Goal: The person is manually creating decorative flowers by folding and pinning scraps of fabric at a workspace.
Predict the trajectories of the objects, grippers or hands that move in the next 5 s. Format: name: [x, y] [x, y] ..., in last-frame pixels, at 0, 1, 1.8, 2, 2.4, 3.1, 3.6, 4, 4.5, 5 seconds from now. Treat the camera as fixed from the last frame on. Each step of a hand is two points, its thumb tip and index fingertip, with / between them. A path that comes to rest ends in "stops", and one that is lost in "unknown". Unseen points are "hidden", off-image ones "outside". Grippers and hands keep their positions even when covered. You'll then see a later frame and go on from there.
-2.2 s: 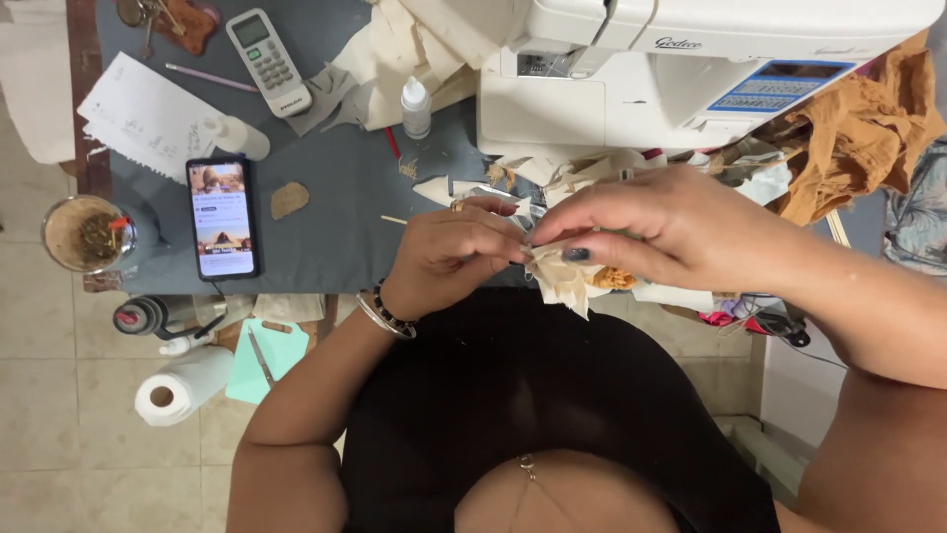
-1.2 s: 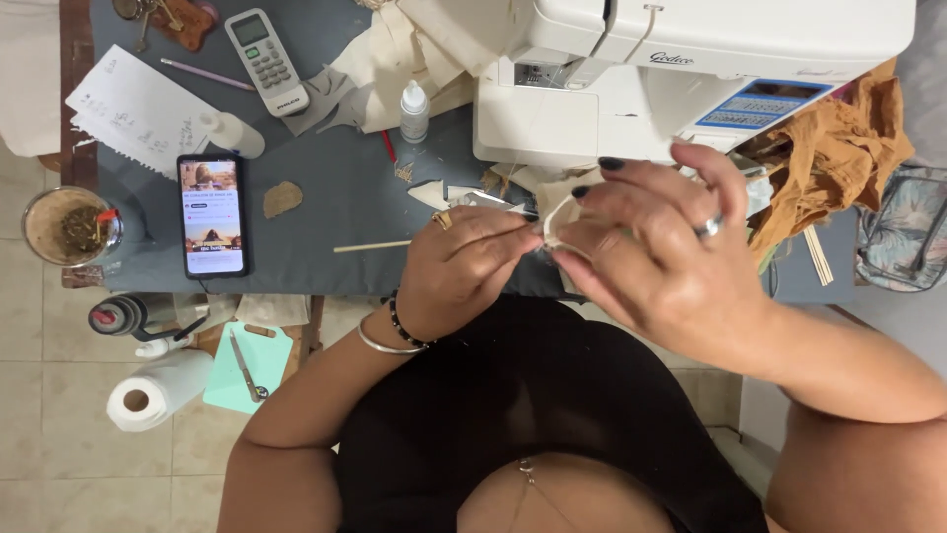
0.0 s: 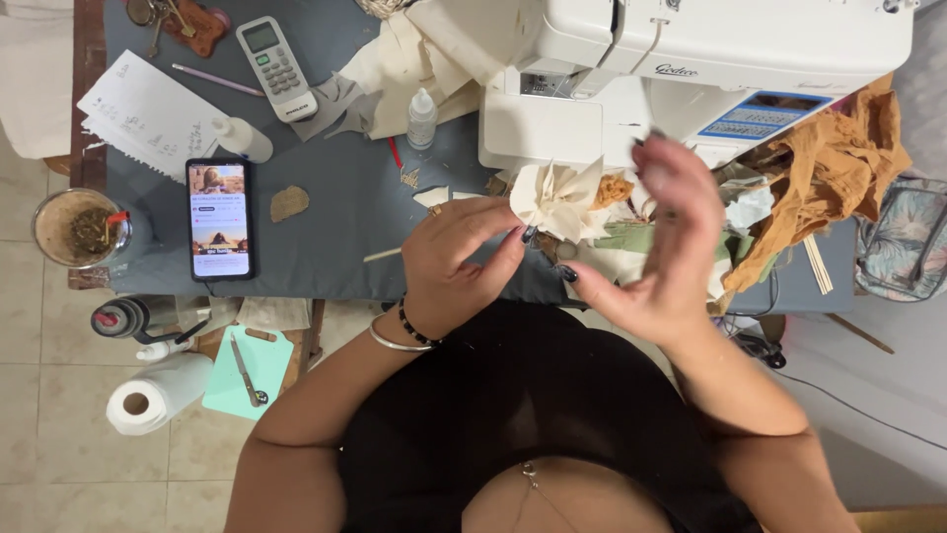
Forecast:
cream fabric flower with orange center on a wooden skewer: [562, 201] [568, 209] [571, 378] [575, 380] [575, 379] [573, 353] [573, 305] [592, 265] [569, 291] [540, 305]
left hand: [516, 226]/[518, 220] [532, 228]/[531, 221] [544, 350]/[563, 336] [547, 353]/[564, 338] [548, 351]/[564, 337] [542, 324]/[554, 318] [525, 277]/[535, 267] [528, 262]/[543, 244] [529, 270]/[532, 262] [510, 283]/[512, 271]
right hand: [570, 259]/[647, 170] [547, 234]/[585, 187] [593, 347]/[566, 347] [592, 329]/[560, 331] [571, 335]/[580, 314] [589, 328]/[557, 311] [678, 414]/[570, 260] [561, 289]/[640, 198] [565, 314]/[611, 220] [581, 407]/[591, 253]

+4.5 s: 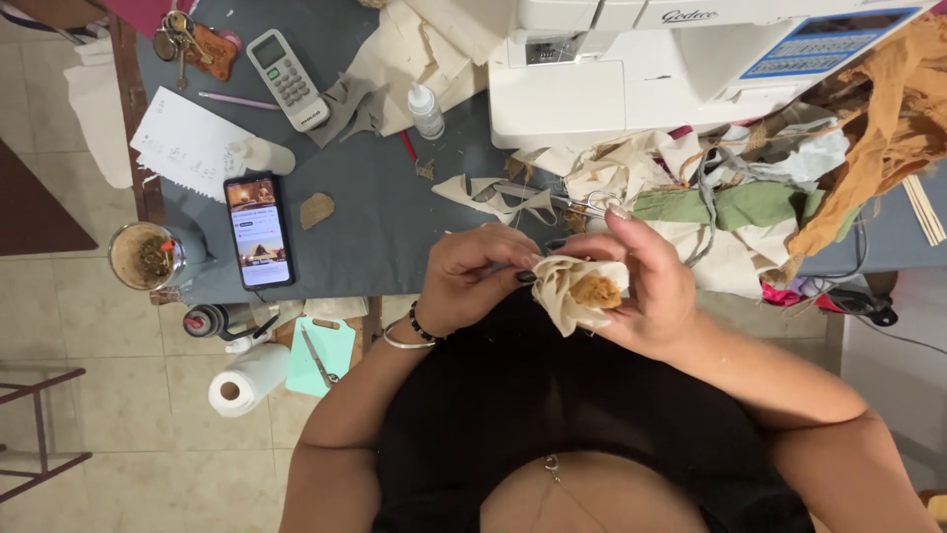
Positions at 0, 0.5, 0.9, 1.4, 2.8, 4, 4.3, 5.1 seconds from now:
cream fabric flower with orange center on a wooden skewer: [577, 292] [544, 310] [552, 349] [543, 361] [559, 353] [584, 368] [592, 390] [566, 362]
left hand: [532, 271]/[534, 263] [509, 289]/[511, 276] [518, 308]/[524, 310] [512, 324]/[518, 325] [520, 316]/[538, 312] [547, 329]/[570, 326] [557, 348]/[577, 348] [525, 324]/[541, 327]
right hand: [577, 314]/[620, 209] [592, 418]/[590, 254] [573, 328]/[563, 313] [576, 307]/[561, 302] [590, 338]/[577, 318] [592, 344]/[585, 325] [579, 352]/[577, 342] [597, 331]/[587, 321]

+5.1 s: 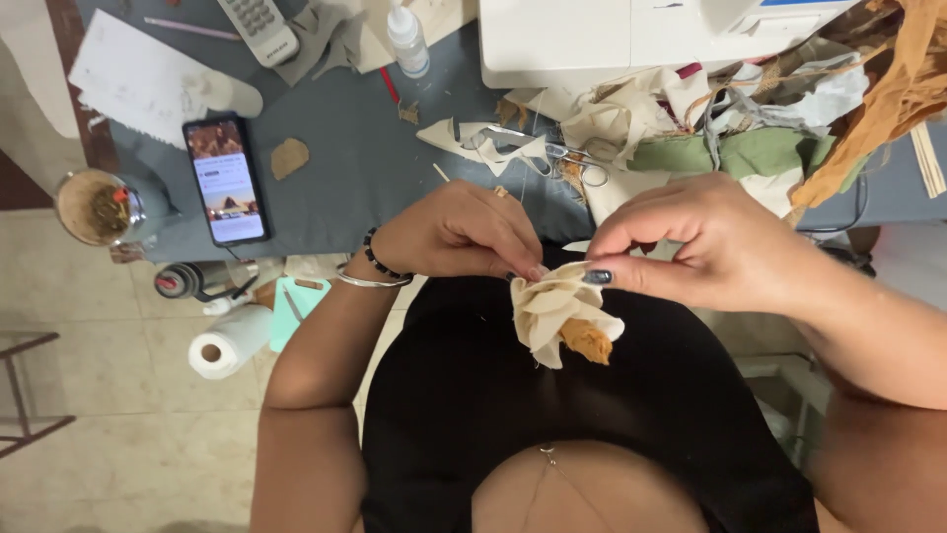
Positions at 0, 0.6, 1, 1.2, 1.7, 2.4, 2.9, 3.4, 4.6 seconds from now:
cream fabric flower with orange center on a wooden skewer: [562, 314] [511, 258] [524, 251] [522, 240] [476, 154] [547, 93] [524, 55] [512, 63] [497, 94]
left hand: [519, 273]/[536, 276] [480, 225]/[496, 226] [486, 215]/[493, 222] [485, 206]/[490, 209] [503, 174]/[490, 165] [513, 154]/[514, 133] [502, 125]/[493, 116] [501, 123]/[488, 94] [483, 141]/[484, 138]
right hand: [598, 280]/[586, 269] [629, 216]/[596, 193] [579, 237]/[578, 234] [583, 231]/[591, 239] [639, 199]/[634, 167] [586, 172]/[605, 155] [559, 105]/[586, 96] [537, 118]/[551, 118] [520, 130]/[526, 128]

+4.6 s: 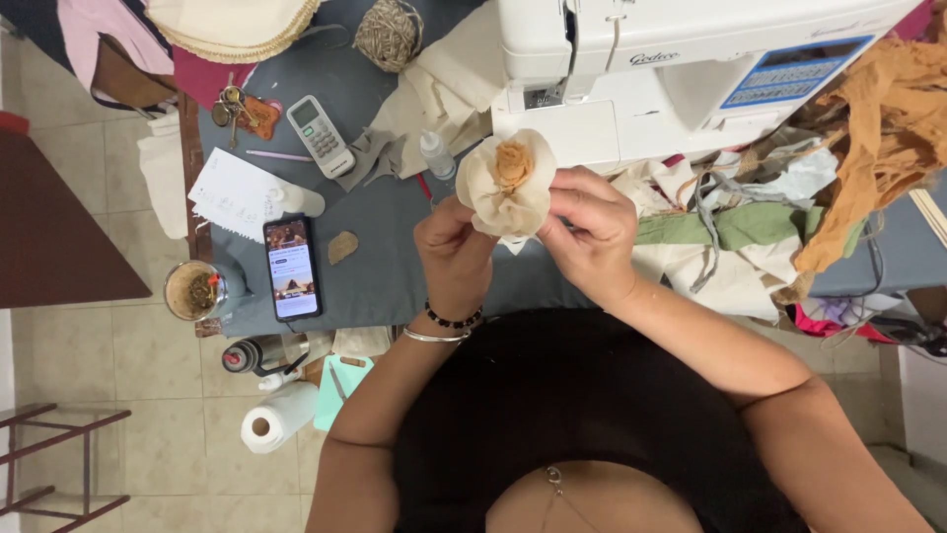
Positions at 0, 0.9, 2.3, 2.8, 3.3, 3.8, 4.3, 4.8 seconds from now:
cream fabric flower with orange center on a wooden skewer: [505, 184] [506, 176] [525, 178] [515, 168] [509, 170] [517, 181] [583, 259] [538, 300]
left hand: [496, 218]/[497, 216] [504, 216]/[492, 207] [511, 211]/[501, 199] [510, 201]/[497, 191] [509, 205]/[498, 187] [511, 209]/[499, 184] [546, 251]/[553, 237] [505, 281]/[513, 275]
right hand: [523, 208]/[527, 206] [516, 206]/[534, 198] [536, 244]/[544, 246] [547, 209]/[549, 208] [538, 195]/[549, 196] [549, 197]/[550, 186] [585, 215]/[555, 200] [550, 239]/[538, 237]

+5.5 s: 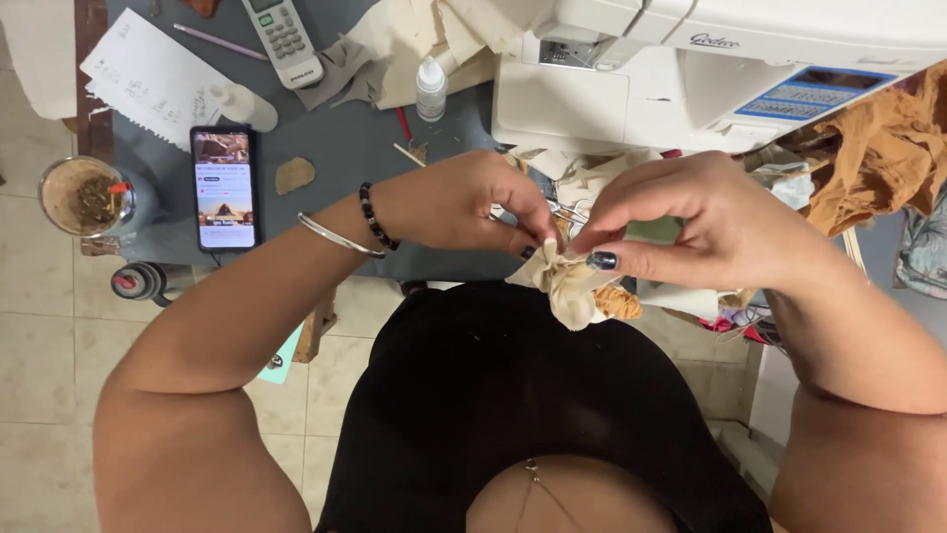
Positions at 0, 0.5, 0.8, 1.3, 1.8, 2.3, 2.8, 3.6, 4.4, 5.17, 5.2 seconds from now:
cream fabric flower with orange center on a wooden skewer: [574, 286] [583, 309] [578, 306] [606, 229] [605, 120] [558, 140] [546, 117] [552, 104] [555, 113] [572, 155] [571, 156]
left hand: [534, 255]/[546, 244] [546, 282]/[567, 281] [544, 268]/[558, 270] [553, 223]/[565, 215] [571, 163]/[564, 143] [544, 173]/[532, 151] [540, 163]/[535, 134] [536, 146]/[532, 118] [537, 153]/[534, 132] [547, 194]/[529, 176] [547, 193]/[530, 175]
right hand: [599, 266]/[574, 250] [608, 252]/[575, 249] [572, 272]/[565, 266] [670, 164]/[629, 158] [616, 201]/[613, 192] [607, 258]/[622, 241] [638, 186]/[631, 174] [586, 142]/[599, 137] [582, 174]/[584, 156] [565, 190]/[600, 147] [568, 191]/[596, 148]

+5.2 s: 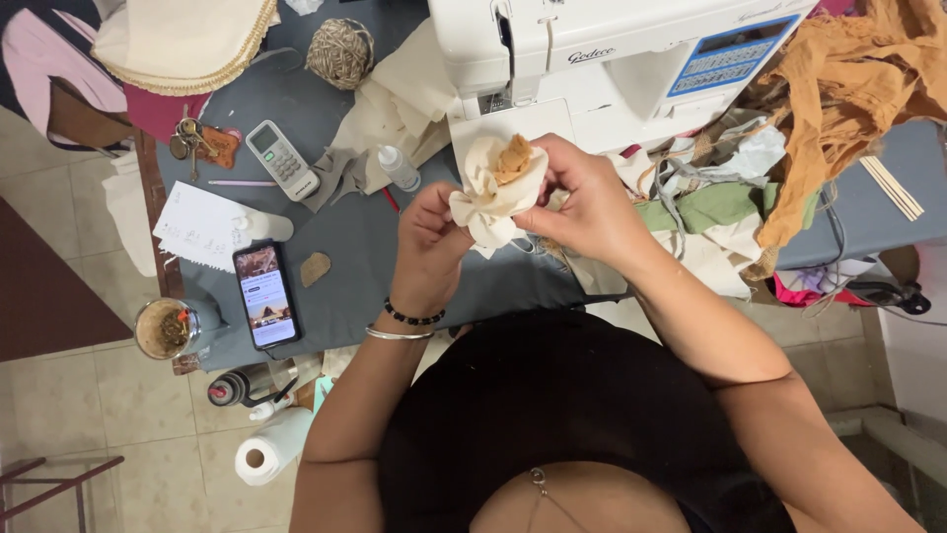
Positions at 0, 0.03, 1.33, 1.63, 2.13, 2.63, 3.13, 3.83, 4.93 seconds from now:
cream fabric flower with orange center on a wooden skewer: [497, 184] [496, 185] [513, 298] [514, 308] [520, 313] [404, 162] [415, 155] [328, 162] [466, 229]
left hand: [485, 222]/[470, 211] [484, 221]/[470, 211] [469, 281]/[480, 285] [481, 287]/[487, 291] [487, 295]/[491, 293] [427, 202]/[414, 173] [437, 191]/[426, 173] [359, 207]/[349, 193] [433, 235]/[439, 239]
right hand: [502, 214]/[519, 169] [504, 214]/[515, 172] [549, 219]/[523, 224] [521, 257]/[503, 253] [498, 268]/[494, 262] [499, 188]/[505, 208] [464, 203]/[455, 197] [476, 172]/[479, 181] [421, 158]/[421, 154]

